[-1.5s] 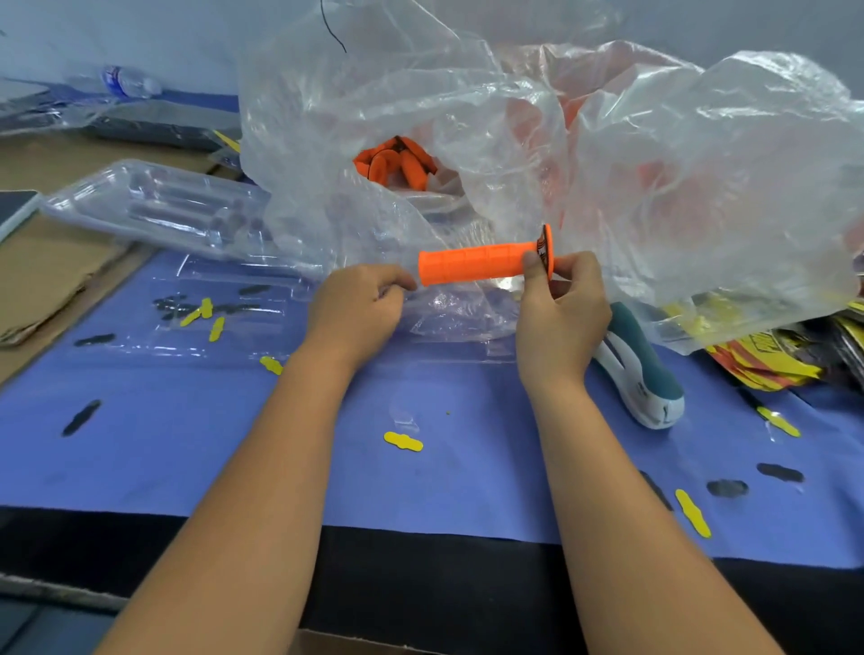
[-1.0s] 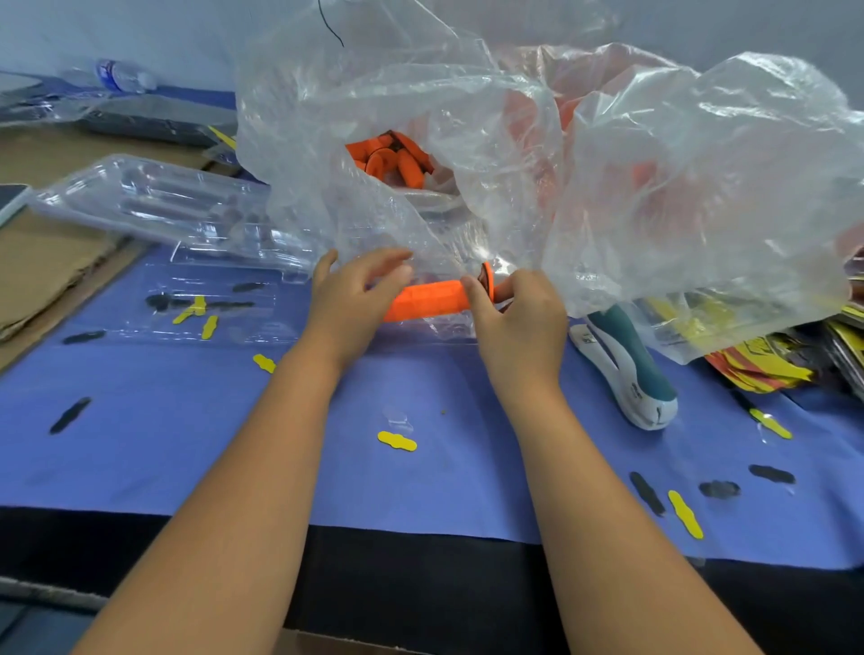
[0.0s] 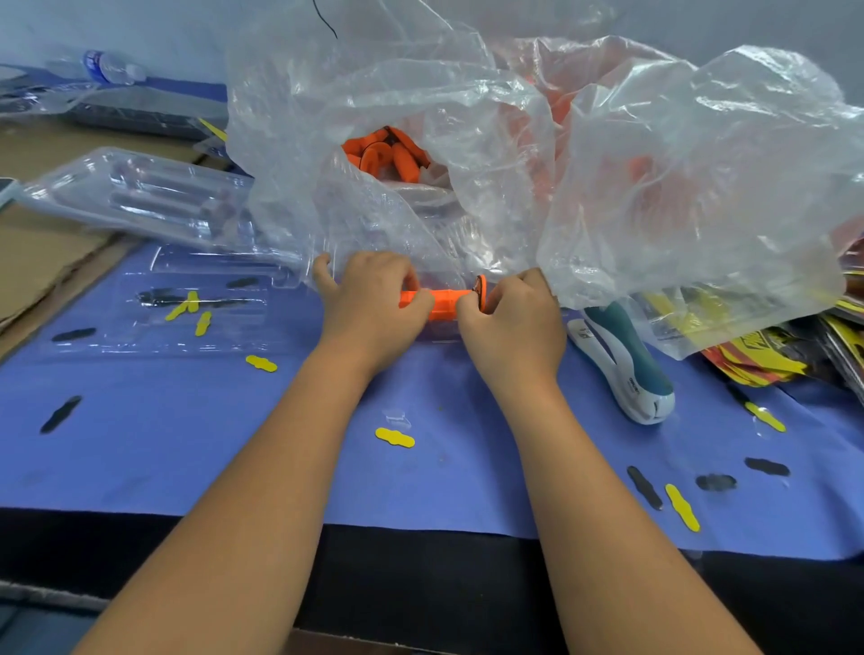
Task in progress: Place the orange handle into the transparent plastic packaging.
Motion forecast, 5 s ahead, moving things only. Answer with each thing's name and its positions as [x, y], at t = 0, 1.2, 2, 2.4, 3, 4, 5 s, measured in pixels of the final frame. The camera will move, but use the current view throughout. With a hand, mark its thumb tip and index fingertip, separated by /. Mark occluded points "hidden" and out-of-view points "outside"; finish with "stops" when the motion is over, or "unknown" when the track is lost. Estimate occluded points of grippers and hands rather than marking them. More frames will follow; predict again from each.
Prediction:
orange handle grip: hidden [658, 233] hidden hidden hidden [416, 210] [405, 264]
large translucent plastic bag: [702, 193] [729, 182] [708, 161] [708, 170] [709, 184] stops
left hand: [420, 287]/[413, 290] [525, 276]/[526, 263] [556, 282]/[567, 253] [558, 279]/[565, 263] [563, 271]/[576, 250] [367, 200]/[365, 176] [359, 240]/[342, 268]
right hand: [480, 288]/[488, 319] [699, 227]/[733, 220] [640, 175]/[629, 164] unknown

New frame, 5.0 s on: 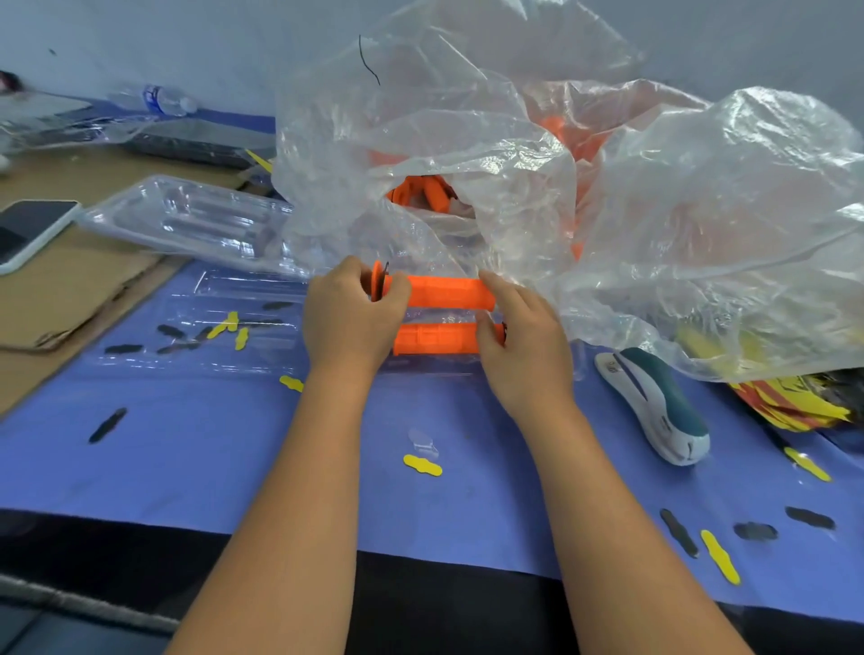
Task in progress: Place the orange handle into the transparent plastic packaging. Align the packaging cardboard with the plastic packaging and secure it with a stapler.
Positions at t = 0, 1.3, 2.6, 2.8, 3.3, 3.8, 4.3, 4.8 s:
orange handle grip: [435, 292] [448, 296] [402, 292] stops
black and yellow packaging card: hidden hidden hidden hidden hidden [778, 364] [766, 375] [782, 386]
large translucent plastic bag: [722, 230] [722, 230] [722, 230] [722, 230] [722, 230] [749, 204] [758, 208] [785, 214]
left hand: [394, 270]/[376, 295] [480, 320]/[471, 281] [507, 291]/[501, 259] [655, 340]/[665, 309] [738, 403]/[720, 389] [687, 351]/[672, 290] [674, 359]/[672, 307] [752, 431]/[750, 378]
right hand: [488, 317]/[486, 268] [569, 286]/[580, 270] [585, 302]/[574, 284] [789, 308]/[788, 293] [749, 378]/[748, 372] [743, 382]/[759, 371] [797, 376]/[777, 385] [815, 388]/[787, 400]

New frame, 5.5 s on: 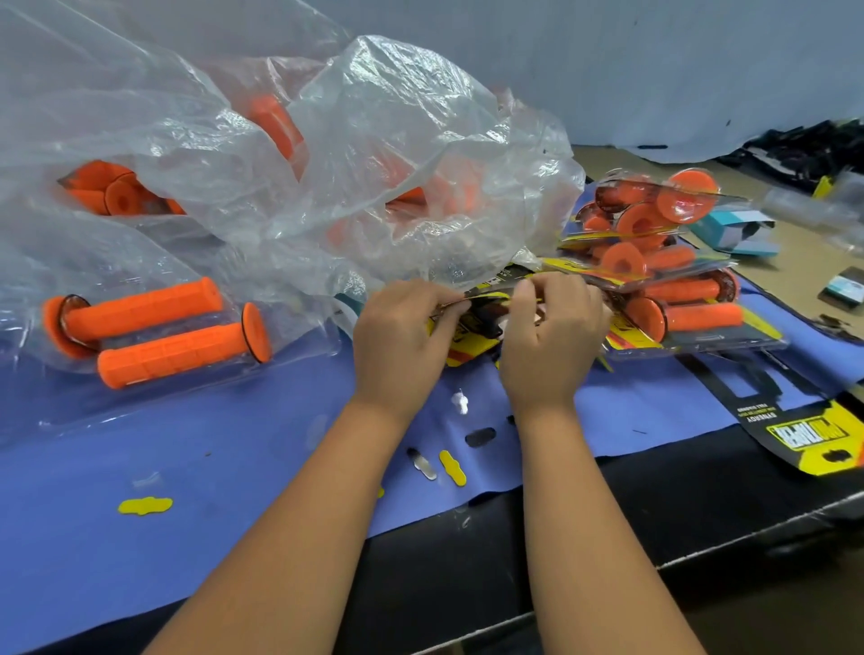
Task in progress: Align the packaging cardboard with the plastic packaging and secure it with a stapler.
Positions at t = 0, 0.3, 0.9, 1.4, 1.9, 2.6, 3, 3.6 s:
black and yellow packaging card: [486, 297] [465, 295] [452, 329] [452, 310] [452, 310] [437, 269] [447, 284] [156, 277]
left hand: [459, 301]/[457, 299] [420, 295]/[437, 279] [417, 336]/[435, 326] [438, 321]/[467, 292] [457, 322]/[467, 317] [364, 238]/[367, 244] [362, 242]/[371, 257] [83, 211]/[98, 230]
right hand: [532, 280]/[522, 292] [488, 299]/[487, 291] [414, 363]/[425, 325] [448, 314]/[474, 330] [465, 283]/[479, 309] [521, 280]/[522, 269] [550, 264]/[541, 266] [157, 320]/[173, 255]

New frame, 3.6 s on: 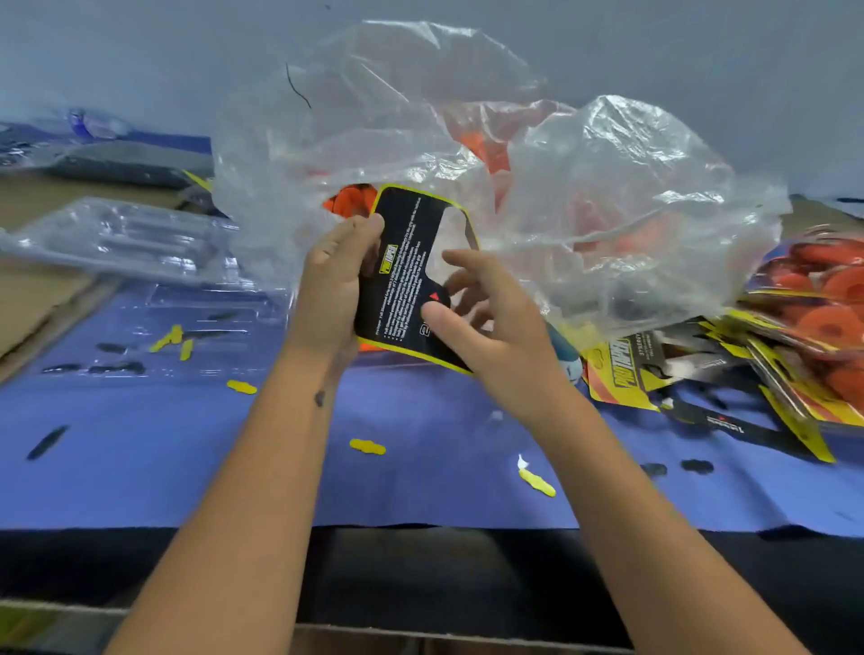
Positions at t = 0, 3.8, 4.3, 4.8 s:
black and yellow packaging card: [421, 277] [376, 298] [380, 313] [392, 310]
left hand: [382, 222]/[391, 237] [299, 260]/[294, 275] [292, 263]/[310, 285] [284, 283]/[297, 268]
right hand: [427, 309]/[436, 262] [473, 269]/[455, 264] [454, 288]/[443, 288] [468, 288]/[466, 307]

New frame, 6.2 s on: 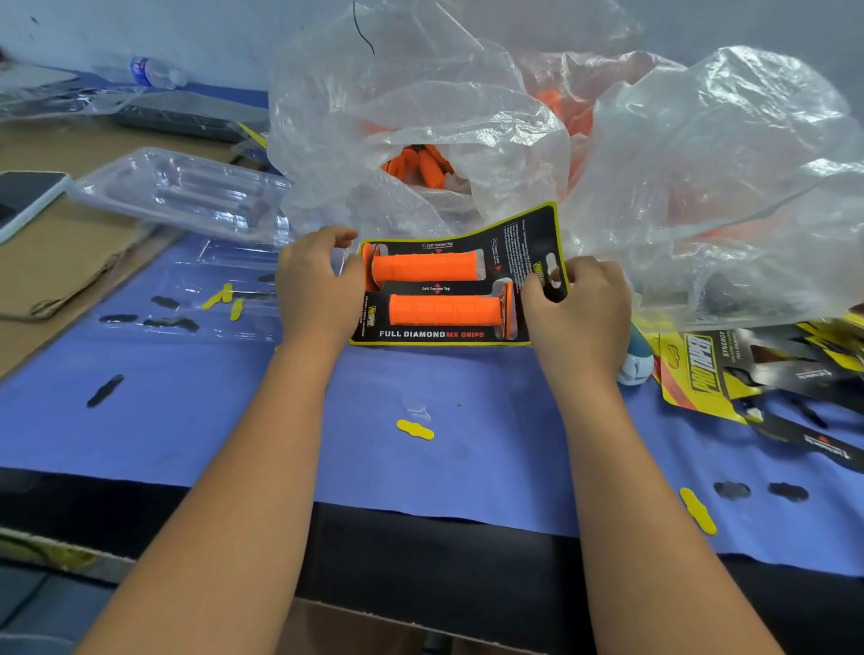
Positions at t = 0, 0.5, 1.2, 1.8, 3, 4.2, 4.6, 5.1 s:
orange handle grip: [450, 311] [424, 320] [412, 270] [462, 276] [499, 277] [474, 253] [493, 240] [475, 252]
orange handle grip: [423, 267] [405, 273] [392, 238] [434, 241] [471, 239] [424, 218] [461, 190] [442, 195]
transparent plastic clamshell package: [273, 297] [344, 296] [342, 283] [372, 284] [444, 255] [449, 223] [479, 210] [470, 204]
black and yellow packaging card: [456, 284] [443, 302] [436, 239] [483, 255] [513, 258] [449, 223] [479, 210] [470, 204]
left hand: [347, 253]/[352, 231] [349, 255]/[345, 236] [352, 244]/[339, 230] [385, 246]/[369, 221] [385, 254]/[354, 200] [395, 242]/[406, 240] [451, 256]/[458, 262] [443, 260]/[450, 257]
right hand: [540, 270]/[555, 275] [541, 284]/[563, 276] [519, 234]/[484, 215] [534, 254]/[512, 241] [566, 264]/[559, 249] [491, 280]/[486, 301] [494, 277]/[485, 287] [477, 294]/[478, 300]

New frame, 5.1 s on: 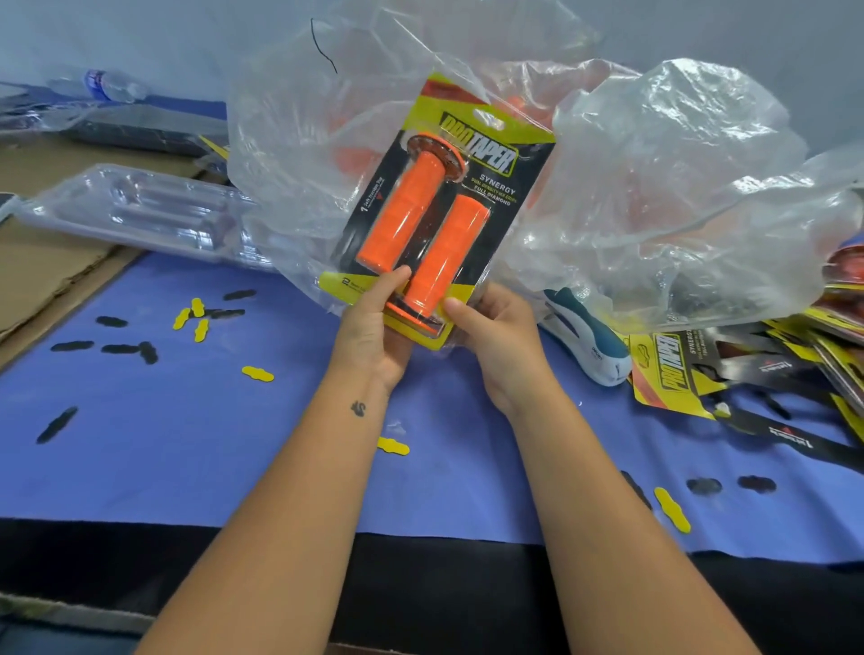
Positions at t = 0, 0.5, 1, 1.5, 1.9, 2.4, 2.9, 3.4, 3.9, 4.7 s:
orange handle grip: [444, 262] [450, 269] [449, 275] [450, 273] [405, 251] [397, 248] [399, 245] [397, 255] [423, 275] [426, 276]
orange handle grip: [406, 207] [415, 211] [418, 215] [418, 213] [358, 205] [349, 208] [351, 194] [348, 205] [393, 216] [399, 217]
transparent plastic clamshell package: [437, 213] [446, 225] [444, 226] [445, 228] [394, 209] [383, 211] [392, 190] [383, 211] [420, 233] [426, 239]
black and yellow packaging card: [437, 213] [446, 225] [444, 226] [445, 228] [394, 209] [383, 211] [392, 190] [383, 211] [420, 233] [426, 239]
teal and white stapler: [587, 336] [587, 336] [587, 336] [587, 336] [536, 344] [491, 322] [482, 321] [466, 345] [465, 348] [453, 374]
left hand: [413, 270]/[420, 267] [419, 278]/[426, 271] [417, 281]/[419, 275] [420, 279]/[418, 271] [386, 269]/[386, 267] [376, 266]/[381, 261] [377, 268]/[381, 259] [369, 269]/[372, 268] [391, 277]/[394, 268] [391, 275]/[392, 265]
right hand: [448, 303]/[451, 309] [459, 302]/[455, 293] [441, 323]/[441, 314] [552, 302]/[544, 296] [531, 335]/[549, 324] [517, 269]/[460, 285] [478, 280]/[467, 282] [441, 308]/[441, 298] [444, 306]/[445, 325] [415, 324]/[422, 345]

